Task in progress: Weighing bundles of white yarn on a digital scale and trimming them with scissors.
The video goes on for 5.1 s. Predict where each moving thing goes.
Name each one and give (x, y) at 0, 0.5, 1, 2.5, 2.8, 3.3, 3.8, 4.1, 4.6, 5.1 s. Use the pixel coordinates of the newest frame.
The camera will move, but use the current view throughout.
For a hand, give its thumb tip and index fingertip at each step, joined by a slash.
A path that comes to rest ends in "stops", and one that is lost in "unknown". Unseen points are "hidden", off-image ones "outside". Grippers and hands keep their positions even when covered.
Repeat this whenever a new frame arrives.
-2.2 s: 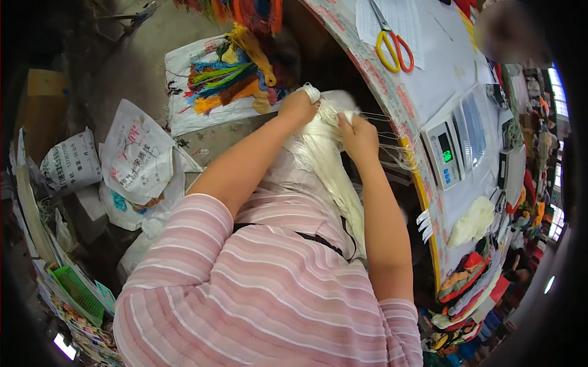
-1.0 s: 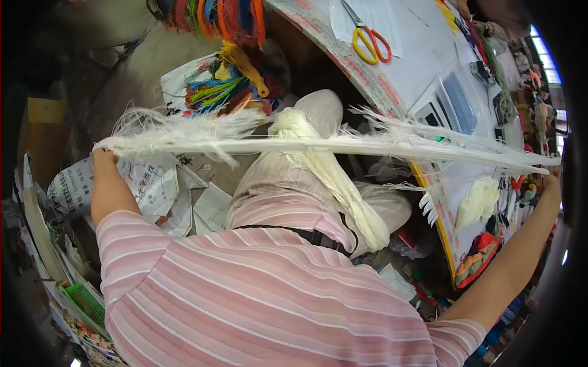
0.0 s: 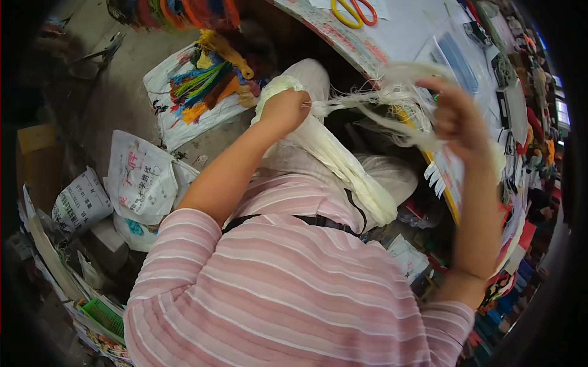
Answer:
white yarn bundle: (404, 103) (377, 89) (372, 89) (505, 59) (461, 79) (460, 78) (460, 78) (457, 76) (441, 74) (435, 78)
white yarn bundle: (197, 111) (282, 83) (293, 89) (177, 139) (191, 125) (232, 62) (268, 60) (283, 63) (342, 76) (334, 80)
left hand: (307, 108)/(307, 103) (291, 102)/(293, 95) (287, 92)/(289, 97) (143, 135)/(138, 129) (152, 102)/(152, 111) (184, 24)/(203, 13) (240, 18)/(264, 17) (283, 28)/(306, 31) (352, 55)/(389, 63) (341, 54)/(381, 64)
right hand: (445, 89)/(428, 90) (326, 102)/(329, 109) (309, 106)/(315, 100) unknown

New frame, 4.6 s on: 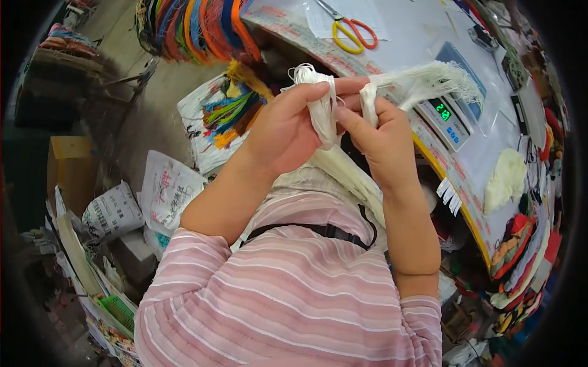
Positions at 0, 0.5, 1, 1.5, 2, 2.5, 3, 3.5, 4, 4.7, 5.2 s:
white yarn bundle: (423, 83) (416, 88) (414, 92) (413, 94) (411, 95) (411, 93) (421, 91) (434, 94) (424, 90) (414, 97) (418, 103)
white yarn bundle: (320, 101) (315, 105) (312, 100) (313, 106) (306, 101) (303, 98) (311, 98) (359, 125) (386, 142) (382, 139) (376, 145)
small white number label: (457, 208) (457, 208) (457, 208) (457, 208) (457, 208) (457, 208) (457, 208) (457, 208) (453, 205) (407, 173) (409, 186)
left hand: (324, 82)/(362, 82) (315, 83)/(358, 85) (325, 103)/(350, 87) (329, 103)/(350, 91) (329, 116)/(345, 84) (327, 115)/(340, 79) (324, 129)/(343, 101) (402, 148)/(409, 141) (418, 169)/(414, 166) (421, 168)/(417, 163) (412, 180)/(412, 169)
right hand: (343, 113)/(340, 108) (341, 118)/(341, 115) (345, 129)/(342, 128) (336, 130)/(338, 121) (337, 131)/(336, 124) (333, 132)/(335, 131) (372, 131)/(372, 128) (391, 166)/(393, 150) (456, 213)/(450, 215) (414, 184)/(408, 183) (417, 180)/(427, 166)

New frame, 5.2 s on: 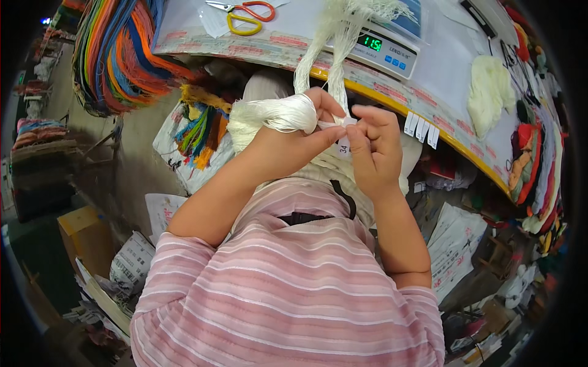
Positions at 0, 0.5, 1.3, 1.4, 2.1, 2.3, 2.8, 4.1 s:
white yarn bundle: (336, 46) (337, 51) (343, 63) (323, 91) (294, 140) (301, 144) hidden hidden
white yarn bundle: (280, 114) (288, 110) (233, 98) (184, 113) (165, 135) (169, 136) (143, 111) (168, 143)
small white number label: (345, 139) (335, 128) (366, 136) (386, 126) hidden hidden hidden hidden
left hand: (341, 132)/(338, 120) (334, 126)/(339, 123) (260, 107)/(276, 100) (181, 97)/(201, 82) (127, 109)/(135, 104) (142, 109)/(153, 96) (153, 123)/(145, 70) (150, 168)/(150, 173)
right hand: (349, 129)/(355, 108) (350, 144)/(347, 136) (364, 138)/(368, 128) (404, 133)/(405, 126) (463, 206)/(461, 203) (418, 175)/(420, 169) (171, 128)/(169, 114) unknown

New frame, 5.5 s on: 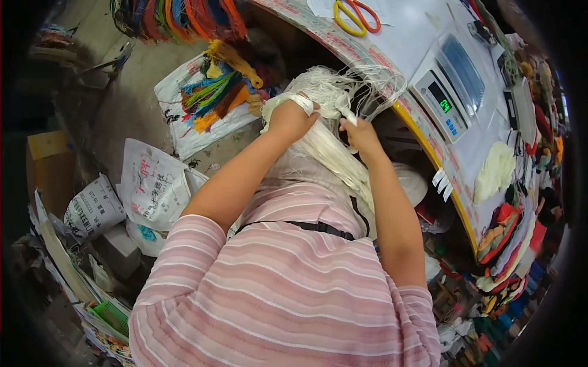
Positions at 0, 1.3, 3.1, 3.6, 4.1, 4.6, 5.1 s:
white yarn bundle: (354, 92) (408, 107) hidden (474, 63) (468, 78) stops
white yarn bundle: (296, 101) (214, 81) (171, 173) (182, 88) (261, 66) (276, 76) (301, 78)
left hand: (318, 115)/(319, 108) (190, 67)/(189, 62) (129, 166)/(130, 167) (139, 99)/(143, 112) (217, 18)/(238, 9) (247, 24)/(274, 21) (287, 39)/(312, 39)
right hand: (343, 121)/(344, 128) (527, 123)/(514, 114) unknown

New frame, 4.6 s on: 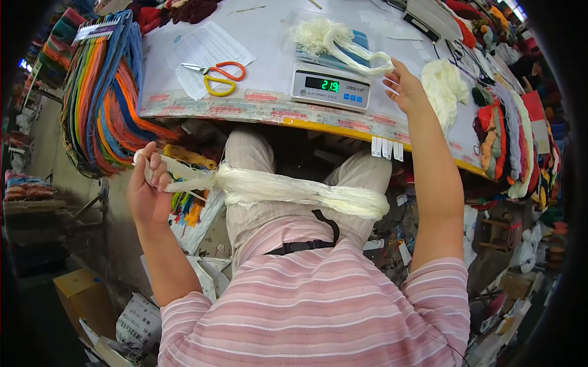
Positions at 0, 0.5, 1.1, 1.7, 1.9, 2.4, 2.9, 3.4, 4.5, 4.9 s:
white yarn bundle: (335, 43) (335, 43) (270, 88) (257, 102) (255, 106) (275, 96) (311, 102) (312, 94) (307, 94) (302, 100)
white yarn bundle: (176, 174) (187, 167) (214, 159) (205, 172) (201, 170) (170, 178) (279, 146) (288, 140) (274, 145) (285, 152)
small white number label: (399, 151) (399, 151) (399, 151) (399, 151) (399, 151) (399, 151) (399, 151) (397, 142) (320, 171) (324, 163)
left hand: (140, 156)/(153, 143) (163, 151)/(177, 139) (198, 145)/(227, 122) (192, 156)/(227, 137) (201, 160)/(224, 142) (170, 164)/(179, 140) (314, 153)/(316, 154) (323, 151)/(323, 146) (319, 159)/(312, 156) (313, 163)/(319, 160)
right hand: (393, 59)/(390, 70) (389, 58)/(387, 67) (226, 145)/(224, 147) (220, 165)/(219, 164) (220, 168)/(218, 167) (263, 145)/(265, 146) (361, 161)/(361, 159) (400, 147)/(398, 153) (326, 160)/(327, 150) (329, 173)/(326, 168)

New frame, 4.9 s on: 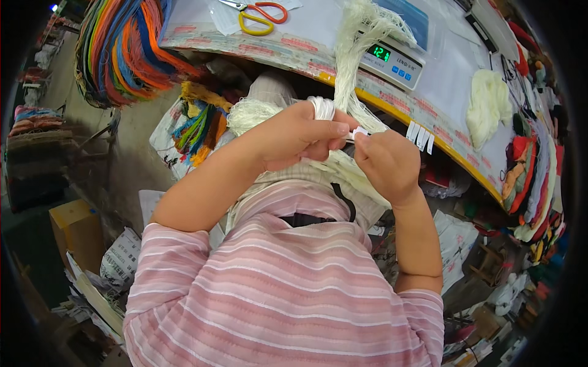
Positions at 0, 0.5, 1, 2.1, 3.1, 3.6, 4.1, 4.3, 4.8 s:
white yarn bundle: (351, 55) (353, 53) (329, 80) hidden hidden hidden hidden hidden hidden
white yarn bundle: (317, 108) (308, 105) (209, 93) (172, 129) (160, 93) (251, 3) outside outside (395, 17)
small white number label: (358, 133) (357, 124) (403, 129) hidden hidden hidden hidden hidden hidden
left hand: (347, 129)/(354, 128) (347, 130)/(345, 132) (205, 73)/(226, 61) (99, 121)/(104, 115) (102, 113)/(115, 76) (172, 115)/(184, 105) (235, 128)/(243, 127) (229, 126)/(237, 124) (200, 241)/(249, 229)
right hand: (361, 146)/(361, 140) (362, 132)/(361, 126) (419, 125)/(424, 123) (325, 165)/(322, 143) (130, 115)/(138, 112) unknown

